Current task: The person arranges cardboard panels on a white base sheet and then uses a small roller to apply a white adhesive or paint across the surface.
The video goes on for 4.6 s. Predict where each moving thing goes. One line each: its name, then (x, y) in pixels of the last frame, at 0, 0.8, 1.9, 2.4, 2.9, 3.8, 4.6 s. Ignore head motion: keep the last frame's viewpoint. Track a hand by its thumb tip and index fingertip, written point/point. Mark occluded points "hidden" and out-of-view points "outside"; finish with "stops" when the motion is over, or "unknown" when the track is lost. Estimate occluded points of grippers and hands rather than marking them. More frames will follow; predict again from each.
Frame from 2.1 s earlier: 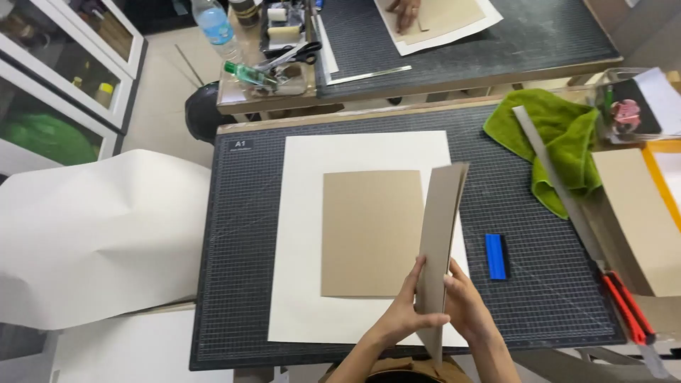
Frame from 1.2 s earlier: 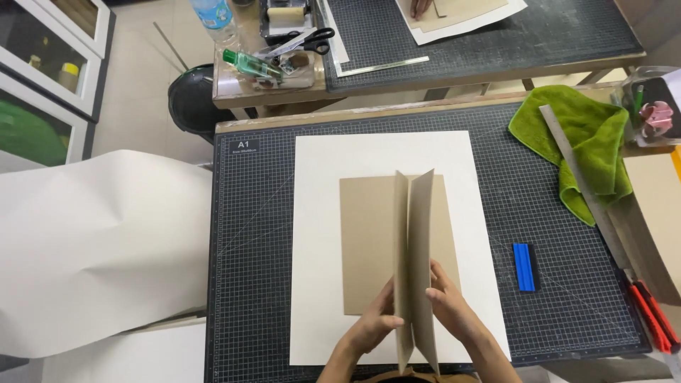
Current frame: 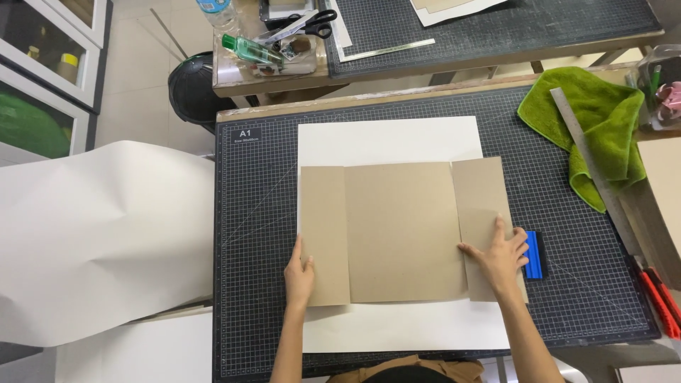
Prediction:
left hand: (309, 259)/(298, 234) (310, 263)/(297, 234) (330, 275)/(301, 248) (325, 278)/(297, 246) (330, 280)/(305, 253) (354, 294)/(335, 264) (356, 305)/(340, 269)

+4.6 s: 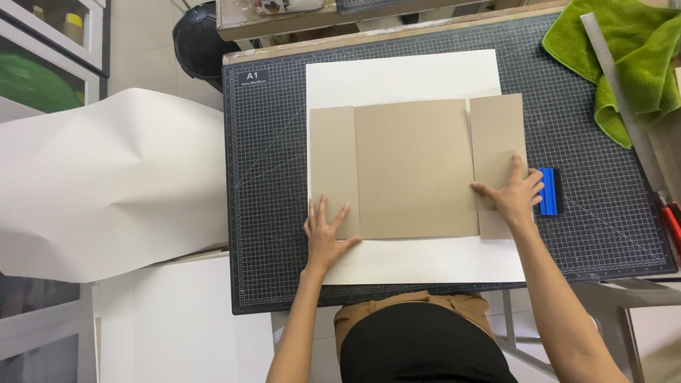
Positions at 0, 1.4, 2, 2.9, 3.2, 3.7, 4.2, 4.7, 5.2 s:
narrow cardboard strip: (501, 165) (424, 268) (420, 263) (418, 261) (418, 261) (417, 258) (414, 256) stops
left hand: (365, 239)/(350, 206) (363, 233)/(352, 200) (366, 234)/(349, 201) (363, 239)/(338, 210) (362, 236)/(334, 208) (359, 232)/(329, 203) (357, 233)/(329, 204) (352, 228)/(328, 204) (339, 224)/(325, 205)
right hand: (473, 184)/(516, 155) (439, 296)/(413, 263) (432, 291)/(413, 256) (466, 247)/(480, 217) (466, 246)/(476, 217) (462, 240)/(469, 213) (463, 230)/(471, 213) (464, 227)/(471, 214) (466, 229)/(471, 218)

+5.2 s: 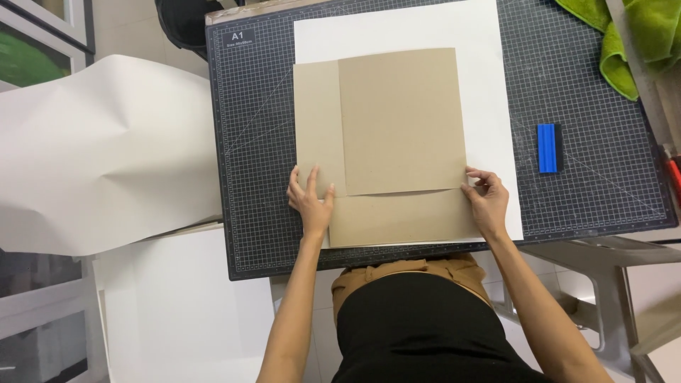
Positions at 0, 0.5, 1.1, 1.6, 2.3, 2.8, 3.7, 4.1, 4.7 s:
left hand: (332, 187)/(317, 168) (333, 185)/(317, 167) (332, 186)/(315, 169) (332, 184)/(315, 168) (338, 185)/(314, 168) (341, 183)/(347, 161) (347, 183)/(349, 155) stops
right hand: (461, 187)/(467, 176) (461, 188)/(467, 179) (461, 189)/(467, 179) (461, 187)/(466, 180) (460, 189)/(463, 182) (451, 194)/(439, 185) (435, 182)/(457, 160) (436, 165)/(465, 153) (438, 163)/(465, 134)

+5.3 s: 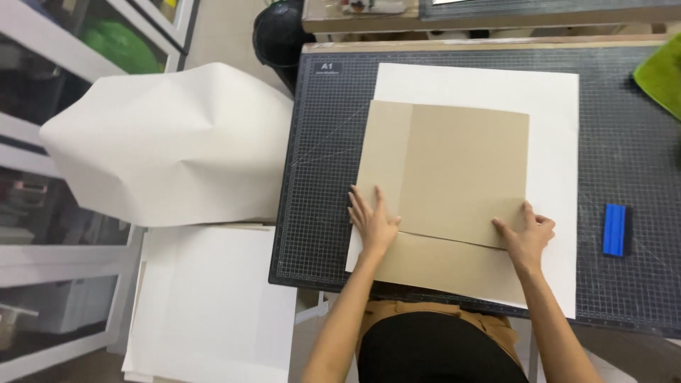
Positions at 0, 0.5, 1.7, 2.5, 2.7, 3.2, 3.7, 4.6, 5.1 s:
narrow cardboard strip: (447, 268) (447, 268) (447, 268) (447, 268) (449, 269) (450, 264) (456, 256) (455, 262) (451, 262)
left hand: (400, 220)/(378, 187) (396, 218)/(377, 189) (396, 218)/(377, 190) (398, 219)/(406, 197) (400, 224)/(404, 199) (402, 225)/(403, 193) stops
right hand: (494, 221)/(526, 205) (492, 218)/(525, 205) (493, 219)/(524, 204) (471, 233)/(489, 213) (451, 282)/(455, 236) (453, 292)/(469, 245) (460, 262)/(449, 237) (445, 289)/(442, 259) (490, 269)/(531, 267)

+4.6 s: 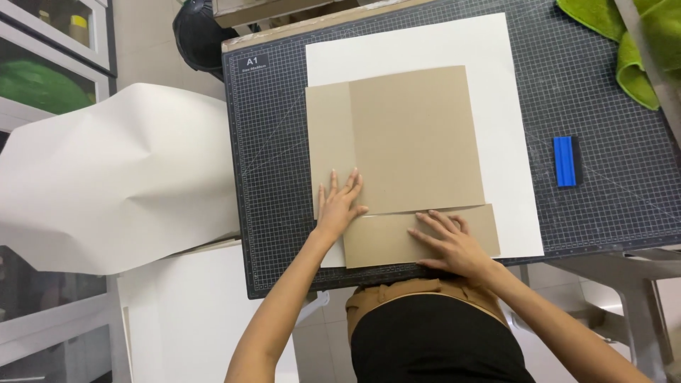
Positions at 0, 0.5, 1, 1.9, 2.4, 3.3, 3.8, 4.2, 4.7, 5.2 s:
left hand: (367, 209)/(362, 178) (367, 209)/(362, 177) (364, 205)/(367, 186) (370, 221)/(368, 186) stops
right hand: (420, 262)/(410, 233) (457, 232)/(496, 219) (470, 227)/(503, 215) (467, 227)/(501, 213) (466, 231)/(490, 204) (472, 191)/(475, 170) (472, 190)/(473, 175) (476, 193)/(475, 181) stops

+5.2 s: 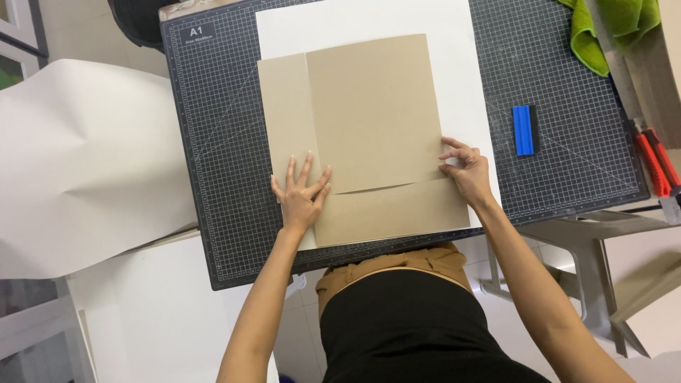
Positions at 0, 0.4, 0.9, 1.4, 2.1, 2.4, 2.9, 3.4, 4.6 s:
narrow cardboard strip: (390, 212) (390, 212) (391, 212) (387, 226) (482, 127) (469, 106) (470, 106) (466, 101) (463, 101)
left hand: (329, 185)/(333, 170) (329, 184)/(333, 170) (329, 184)/(333, 170) (330, 183)/(332, 169) (331, 185)/(332, 173) (332, 184)/(333, 172) (332, 184)/(332, 170) (332, 183)/(332, 171) (335, 187)/(294, 162)
right hand: (440, 167)/(439, 157) (442, 168)/(438, 159) (441, 164)/(437, 156) (411, 226)/(415, 205) (537, 140)/(527, 129) (450, 145)/(456, 130) (458, 122)/(504, 110) (458, 114)/(498, 92) (440, 150)/(464, 130)

